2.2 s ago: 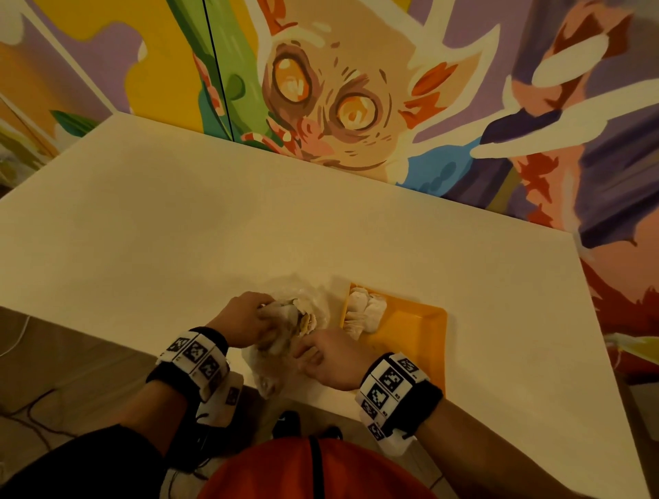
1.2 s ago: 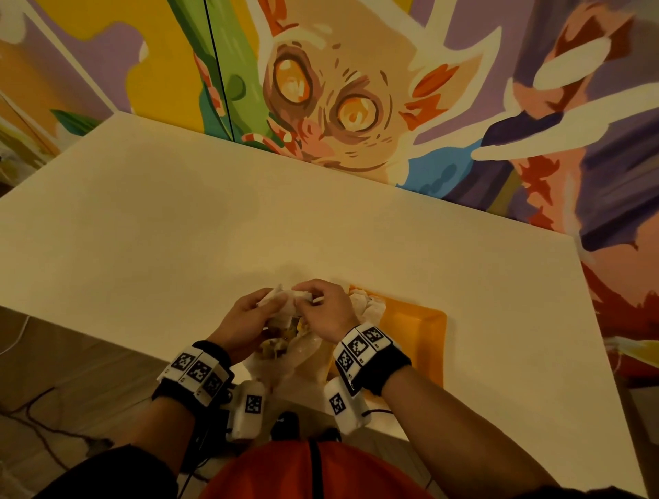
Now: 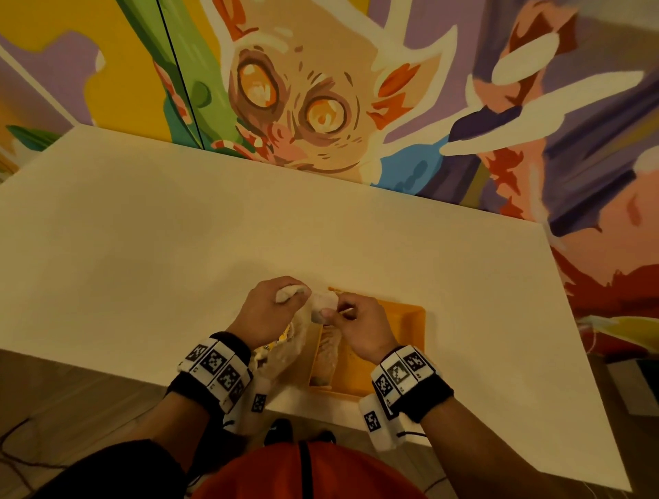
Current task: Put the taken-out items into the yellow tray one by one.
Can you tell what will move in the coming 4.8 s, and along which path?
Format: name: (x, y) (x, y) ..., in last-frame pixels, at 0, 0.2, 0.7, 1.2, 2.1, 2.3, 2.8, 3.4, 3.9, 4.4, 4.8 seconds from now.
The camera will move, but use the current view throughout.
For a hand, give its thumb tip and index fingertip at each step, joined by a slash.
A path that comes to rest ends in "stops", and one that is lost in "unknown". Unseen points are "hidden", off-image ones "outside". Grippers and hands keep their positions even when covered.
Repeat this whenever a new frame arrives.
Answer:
white tea bag: (322, 305) (348, 303) (364, 326) (354, 322) (354, 315) (355, 316) hidden hidden hidden hidden (354, 311)
white tea bag: hidden hidden hidden hidden hidden hidden (296, 325) (314, 310) (321, 313) (336, 315) (377, 312)
left hand: (305, 290)/(309, 293) (311, 294)/(309, 301) (316, 322)/(312, 321) (322, 329)/(318, 327) (323, 331)/(319, 329) (319, 329)/(317, 330) (285, 286)/(312, 316) (308, 313)/(305, 317) (310, 301)/(316, 303) (325, 303)/(326, 304) (317, 331)/(312, 332)
right hand: (322, 308)/(330, 316) (346, 305)/(352, 314) (371, 335)/(368, 335) (339, 335)/(351, 330) (350, 315)/(354, 323) (344, 326)/(353, 325) (320, 308)/(322, 306) (313, 319)/(324, 305) (312, 322)/(317, 306) (328, 324)/(328, 328) (364, 317)/(369, 318)

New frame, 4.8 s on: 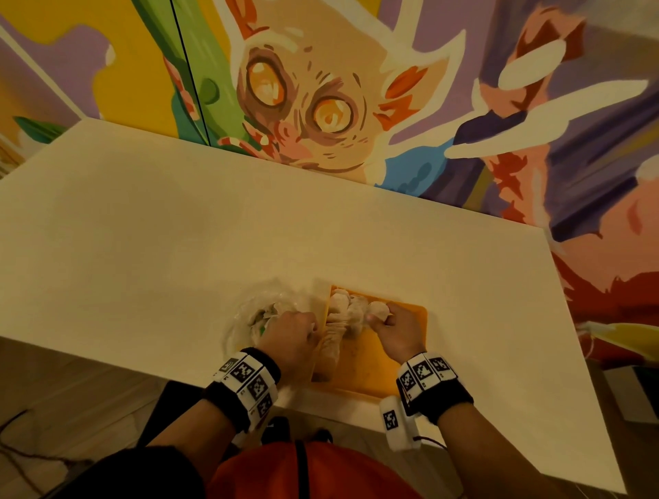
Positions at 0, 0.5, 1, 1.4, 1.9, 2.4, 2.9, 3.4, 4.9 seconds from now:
white tea bag: (379, 311) (359, 324) (357, 321) stops
tea bag with yellow tag: hidden hidden hidden hidden hidden (303, 318) (311, 321) (324, 309) (341, 307)
left hand: (320, 327)/(314, 329) (322, 330)/(315, 335) (323, 333)/(314, 341) (321, 334)/(314, 344) (322, 330)/(317, 336) (290, 279)/(319, 308) (294, 285)/(326, 312) (325, 309)/(330, 314) (333, 305)/(337, 307)
right hand: (367, 315)/(371, 316) (349, 330)/(353, 334) (341, 329)/(359, 321) (355, 320)/(359, 317) (349, 329)/(356, 318) (351, 299)/(357, 296) (310, 320)/(315, 317) (324, 305)/(328, 307) (338, 313)/(342, 316)

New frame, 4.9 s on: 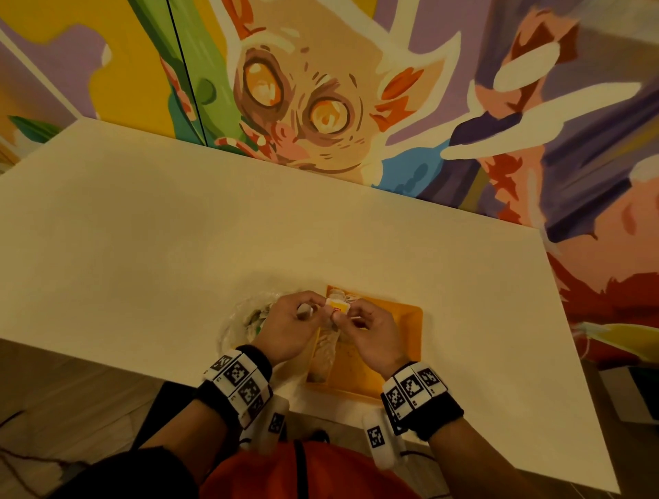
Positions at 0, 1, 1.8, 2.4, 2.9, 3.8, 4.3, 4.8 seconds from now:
tea bag with yellow tag: (337, 308) (352, 335) (351, 330) (352, 327) (352, 322) hidden hidden hidden
tea bag with yellow tag: hidden hidden hidden hidden hidden (310, 321) (302, 325) (323, 310)
left hand: (329, 305)/(332, 308) (316, 325)/(321, 321) (316, 342)/(316, 331) (319, 333)/(317, 321) (316, 335)/(315, 324) (304, 293)/(322, 322) (300, 290)/(323, 323) (321, 306)/(324, 304)
right hand: (334, 313)/(337, 316) (349, 336)/(354, 341) (339, 340)/(360, 327) (348, 339)/(359, 335) (344, 319)/(352, 322) (308, 333)/(315, 318) (307, 327)/(306, 323) (328, 305)/(328, 300)

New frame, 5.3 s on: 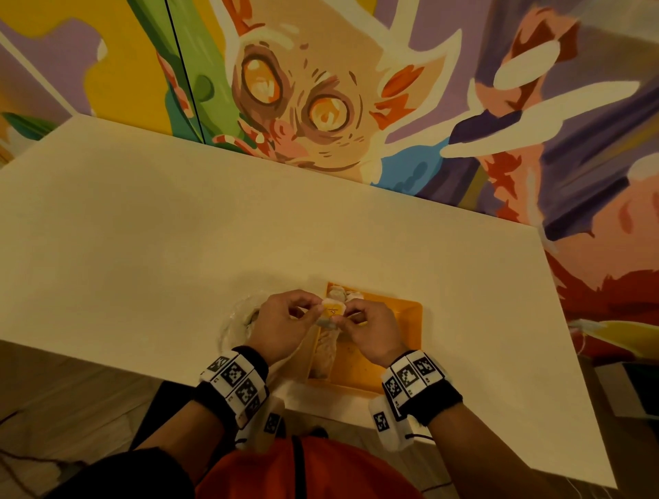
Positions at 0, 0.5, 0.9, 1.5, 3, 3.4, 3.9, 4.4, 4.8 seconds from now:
clear plastic bag of tea bags: (253, 328) (253, 328) (253, 328) (253, 328) (259, 341) (260, 337) (261, 334) (260, 339) (264, 344)
tea bag with yellow tag: (332, 311) (359, 330) (352, 328) (353, 324) (350, 330) stops
left hand: (320, 307)/(324, 304) (319, 338)/(321, 314) (319, 334)/(323, 321) (332, 328)/(331, 328) (254, 358)/(257, 326) (254, 344)/(250, 342) (266, 347)/(277, 334) (254, 335)/(255, 321) (266, 329)/(262, 307)
right hand: (333, 317)/(337, 321) (361, 338)/(365, 336) (353, 342)/(355, 339) (347, 328)/(357, 328) (272, 376)/(265, 360) (276, 366)/(270, 349) (272, 362)/(271, 349) (276, 356)/(277, 339) (259, 335)/(262, 315)

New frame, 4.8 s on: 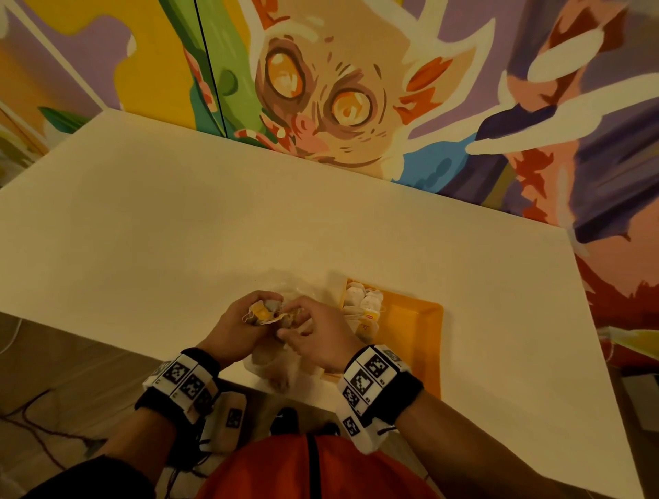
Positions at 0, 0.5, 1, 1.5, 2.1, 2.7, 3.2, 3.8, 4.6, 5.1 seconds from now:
tea bag with yellow tag: (268, 313) (287, 313) (296, 316) (305, 319) (310, 325) (316, 324) (314, 309) (338, 306) (367, 329) (367, 329)
tea bag with yellow tag: hidden hidden hidden hidden hidden hidden hidden (308, 302) (313, 316) (326, 326)
left hand: (284, 324)/(281, 302) (274, 323)/(274, 308) (286, 315)/(296, 311) (287, 313)/(289, 311) (303, 321)/(307, 308) (327, 324)/(318, 335) (319, 312)/(316, 310) (318, 300)/(319, 311) (343, 322)/(335, 331) (334, 333)/(321, 342)
right hand: (277, 330)/(281, 310) (301, 308)/(300, 306) (310, 307)/(303, 303) (326, 312)/(314, 310) (313, 323)/(307, 310) (321, 339)/(312, 291) (321, 317)/(322, 314) (340, 307)/(343, 305) (362, 340)/(368, 344) (356, 347)/(370, 339)

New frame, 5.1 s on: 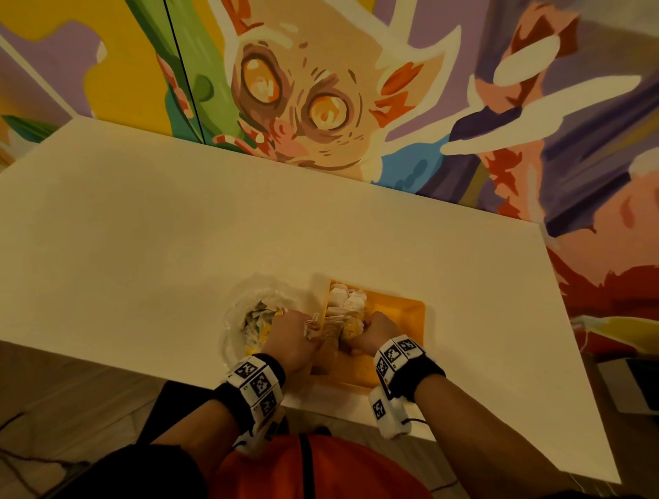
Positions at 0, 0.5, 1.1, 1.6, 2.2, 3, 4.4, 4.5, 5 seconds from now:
tea bag with yellow tag: (311, 328) (315, 329) (304, 317) (307, 324) (314, 321) (346, 312) (352, 331) stops
left hand: (319, 335)/(306, 344) (316, 334)/(307, 344) (320, 323)/(321, 305) (327, 336)/(323, 317) (325, 339)/(331, 329) (344, 309)/(342, 316) (322, 335)/(318, 330) stops
right hand: (342, 347)/(355, 339) (344, 336)/(353, 336) (345, 305)/(350, 298) (317, 319)/(302, 313) (321, 313)/(326, 312) (346, 311)/(345, 305) (347, 346)/(354, 340) (344, 343)/(353, 341) (358, 333)/(362, 336)

